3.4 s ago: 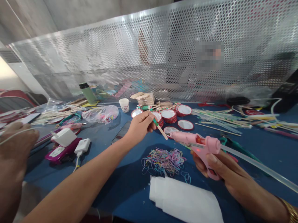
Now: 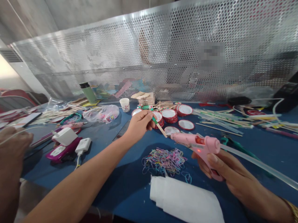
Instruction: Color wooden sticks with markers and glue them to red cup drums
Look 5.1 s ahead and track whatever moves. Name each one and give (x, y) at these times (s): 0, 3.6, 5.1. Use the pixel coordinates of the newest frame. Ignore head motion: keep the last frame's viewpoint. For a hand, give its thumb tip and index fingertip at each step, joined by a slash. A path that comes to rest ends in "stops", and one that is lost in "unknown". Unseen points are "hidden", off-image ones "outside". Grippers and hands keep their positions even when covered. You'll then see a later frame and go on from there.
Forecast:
pink hot glue gun: (200, 144) hidden (297, 171)
green-colored wooden stick: (158, 125) (159, 127) (146, 116)
red cup drum with white top: (172, 131) (172, 131) (160, 125)
left hand: (153, 114)/(154, 120) (156, 115)/(158, 120) (143, 109)/(145, 112)

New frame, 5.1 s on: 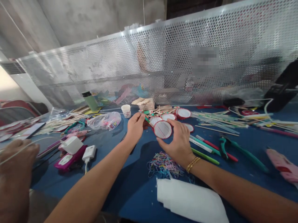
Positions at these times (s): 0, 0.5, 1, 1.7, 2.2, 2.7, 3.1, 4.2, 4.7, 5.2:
green-colored wooden stick: (149, 122) (150, 121) (151, 122) (152, 123) (154, 119) (157, 120) (158, 120) stops
left hand: (146, 115)/(148, 118) (149, 116)/(150, 119) (151, 116)/(152, 120) (152, 116)/(152, 121) (160, 120)/(160, 124) (160, 129)/(161, 127) (161, 130)/(161, 127) (160, 134)/(161, 128) (159, 136)/(162, 128) (160, 132)/(161, 128)
right hand: (158, 137)/(167, 121) (156, 140)/(164, 124) (156, 140)/(164, 124) (155, 140)/(162, 126) (157, 137)/(166, 123) (158, 136)/(166, 125) (168, 129)/(166, 126) (165, 134)/(163, 132) (166, 134)/(164, 132) (166, 130)/(166, 134)

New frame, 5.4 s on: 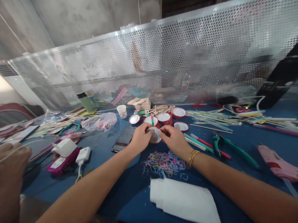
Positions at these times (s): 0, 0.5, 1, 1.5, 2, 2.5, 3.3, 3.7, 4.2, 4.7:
green-colored wooden stick: (153, 123) (154, 123) (153, 124) (153, 125) (153, 126) (151, 132) (150, 138) (150, 137) (149, 135) (149, 134)
red cup drum with white top: (154, 135) (155, 137) (155, 138) (155, 138) (160, 140) (160, 143) (160, 148) stops
left hand: (153, 131)/(154, 130) (153, 129)/(153, 127) (153, 128)/(153, 128) (153, 135)/(152, 127) (156, 133)/(151, 123) (182, 157)/(177, 158) (153, 128)/(148, 117) (158, 128)/(152, 114) (158, 127)/(154, 115) (148, 118)/(145, 112)
right hand: (159, 132)/(159, 135) (160, 135)/(159, 134) (160, 136)/(158, 135) (159, 135)/(158, 134) (163, 136)/(161, 134) (164, 140)/(161, 138) stops

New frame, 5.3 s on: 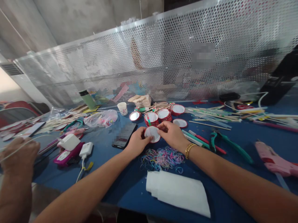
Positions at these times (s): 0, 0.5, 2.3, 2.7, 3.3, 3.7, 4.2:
pink hot glue gun: (272, 159) (272, 159) (272, 159) (276, 155) (230, 145) (233, 146) (233, 150)
green-colored wooden stick: (148, 123) (148, 123) (147, 133) (149, 132) (152, 131) stops
red cup drum with white top: (152, 134) (151, 135) (153, 142) (160, 141) stops
left hand: (153, 137)/(151, 132) (150, 137)/(148, 132) (151, 136)/(147, 131) (157, 133)/(156, 133) (235, 174)/(240, 186) (227, 169)/(232, 183) (230, 175)/(232, 186)
right hand: (157, 131)/(157, 130) (156, 132)/(156, 130) (261, 140)/(258, 136) (287, 159)/(287, 159) (243, 162)/(245, 140) (241, 163)/(248, 156) (239, 166)/(242, 159)

